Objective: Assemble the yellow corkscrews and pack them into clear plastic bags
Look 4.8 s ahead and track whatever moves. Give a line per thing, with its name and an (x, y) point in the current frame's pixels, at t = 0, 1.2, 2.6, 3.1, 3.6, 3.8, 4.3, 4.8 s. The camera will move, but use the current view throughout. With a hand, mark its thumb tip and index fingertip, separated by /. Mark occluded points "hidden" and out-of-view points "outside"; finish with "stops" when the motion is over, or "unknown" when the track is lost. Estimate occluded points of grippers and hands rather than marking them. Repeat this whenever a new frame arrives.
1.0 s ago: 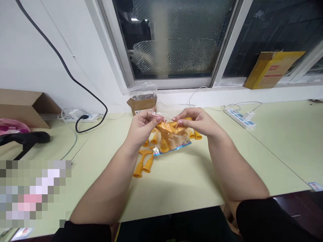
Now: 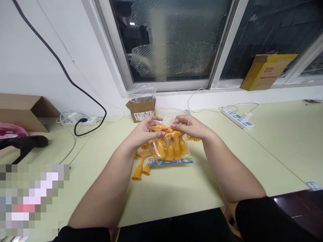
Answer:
clear plastic bag full of yellow corkscrews: (170, 143) hidden (212, 120) stops
clear plastic bag with colorful header: hidden (182, 116) (182, 120) (178, 128) (168, 156) (169, 134) (165, 160) (164, 181)
left hand: (166, 135)/(163, 122) (153, 123)/(150, 117) (166, 143)/(166, 139) (153, 143)/(153, 137) (152, 139)/(158, 137) (139, 132)/(153, 135) (160, 154)/(159, 151) (160, 167)/(165, 156)

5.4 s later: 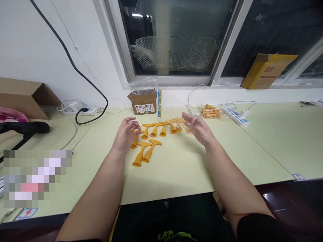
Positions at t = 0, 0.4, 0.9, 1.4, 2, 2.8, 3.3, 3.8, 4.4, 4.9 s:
clear plastic bag with colorful header: (177, 111) (165, 132) (161, 136) (165, 146) (166, 153) (165, 154) (148, 136) (159, 141) (155, 144) (163, 150)
yellow T-shaped corkscrew: (150, 151) (150, 151) (150, 151) (150, 151) (150, 151) (150, 151) (150, 151) (171, 146) (182, 137) (177, 150)
left hand: (133, 121)/(134, 119) (158, 146)/(160, 128) (158, 144)/(162, 134) (162, 155)/(167, 136) (164, 173)/(169, 133) (163, 166)/(167, 131) (152, 147)/(137, 112) (157, 152)/(156, 123) (163, 156)/(164, 128) (176, 164)/(178, 138)
right hand: (189, 124)/(192, 126) (171, 149)/(167, 151) (170, 152)/(163, 145) (170, 156)/(163, 138) (164, 168)/(166, 160) (200, 128)/(195, 133) (165, 153)/(154, 146) (175, 147)/(173, 148) (185, 140)/(182, 138) (180, 149)/(176, 149)

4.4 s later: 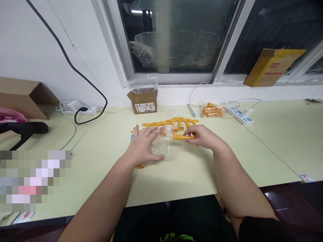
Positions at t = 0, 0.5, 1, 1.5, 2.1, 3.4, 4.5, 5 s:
clear plastic bag with colorful header: (155, 145) (164, 151) (176, 159) (172, 157) (172, 148) (171, 156) (171, 154) (172, 154)
yellow T-shaped corkscrew: (184, 138) (179, 151) (186, 159) (173, 152) (171, 143) (166, 153) (165, 148) (167, 146)
left hand: (164, 157)/(165, 128) (177, 166)/(180, 138) (195, 177)/(201, 158) (192, 192)/(202, 165) (182, 157)/(185, 157) (193, 167)/(197, 168) (188, 164)/(193, 168) (190, 169)/(192, 170)
right hand: (187, 140)/(183, 138) (181, 150)/(177, 150) (194, 164)/(189, 158) (184, 172)/(172, 159) (180, 154)/(175, 146) (177, 165)/(168, 154) (180, 157)/(184, 157) (182, 153)/(178, 144)

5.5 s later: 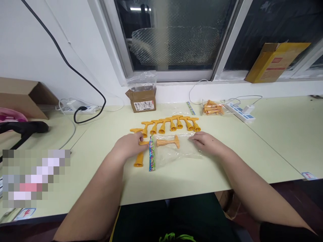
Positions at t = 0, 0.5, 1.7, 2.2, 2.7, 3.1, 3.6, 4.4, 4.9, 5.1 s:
yellow T-shaped corkscrew: (141, 155) (137, 147) (205, 138) (206, 139) (203, 142) (195, 137) (190, 144) (182, 147) (177, 150) (174, 148)
left hand: (148, 145)/(142, 143) (140, 145)/(141, 141) (163, 139)/(164, 140) (162, 140)/(163, 141) (160, 137)/(162, 139) (162, 138)/(164, 140) stops
right hand: (196, 141)/(188, 141) (199, 130)/(197, 131) (205, 129)/(205, 125) (209, 132)/(206, 128) (206, 135)/(202, 132) (202, 132)/(201, 128) (194, 140)/(196, 137) (191, 149)/(183, 143) (186, 152)/(180, 143) (188, 151)/(179, 139)

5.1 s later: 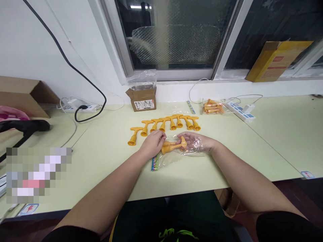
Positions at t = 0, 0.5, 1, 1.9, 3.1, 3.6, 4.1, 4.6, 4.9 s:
yellow T-shaped corkscrew: (174, 147) (172, 147) (172, 148) (172, 146) (170, 147) (171, 152) stops
left hand: (164, 137)/(165, 140) (163, 137)/(164, 139) (166, 141)/(166, 141) (172, 151)/(174, 142) (170, 149)/(168, 137) (169, 144)/(170, 140) (168, 144)/(169, 140) (168, 145)/(169, 140) (171, 151)/(170, 141)
right hand: (187, 150)/(178, 138) (184, 152)/(178, 143) (183, 153)/(176, 142) (182, 150)/(179, 140) (181, 153)/(177, 142) (181, 154)/(177, 149) (180, 156)/(175, 151) (180, 156)/(175, 147) (180, 153)/(175, 149)

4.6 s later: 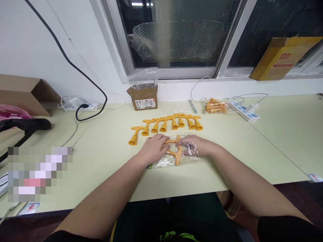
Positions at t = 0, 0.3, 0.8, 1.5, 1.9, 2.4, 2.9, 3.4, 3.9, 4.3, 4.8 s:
yellow T-shaped corkscrew: (135, 136) (135, 136) (135, 136) (135, 136) (135, 136) (134, 132) (148, 125) (182, 148) (213, 131) (199, 138) (184, 140)
left hand: (169, 144)/(170, 140) (172, 151)/(171, 141) (171, 148)/(170, 141) (171, 147)/(169, 141) (164, 136)/(163, 131) (137, 134)/(132, 128) (149, 127)/(147, 121) (180, 152)/(182, 150) (159, 136)/(159, 132) (158, 137)/(155, 134) (159, 138)/(157, 137)
right hand: (182, 156)/(176, 147) (182, 153)/(177, 149) (181, 150)/(176, 147) (181, 145)/(178, 140) (185, 146)/(184, 142) (195, 134)/(194, 134) (194, 129)/(194, 130) (186, 147)/(187, 147) (216, 122)/(215, 123) (203, 131)/(203, 131) (193, 136)/(187, 133)

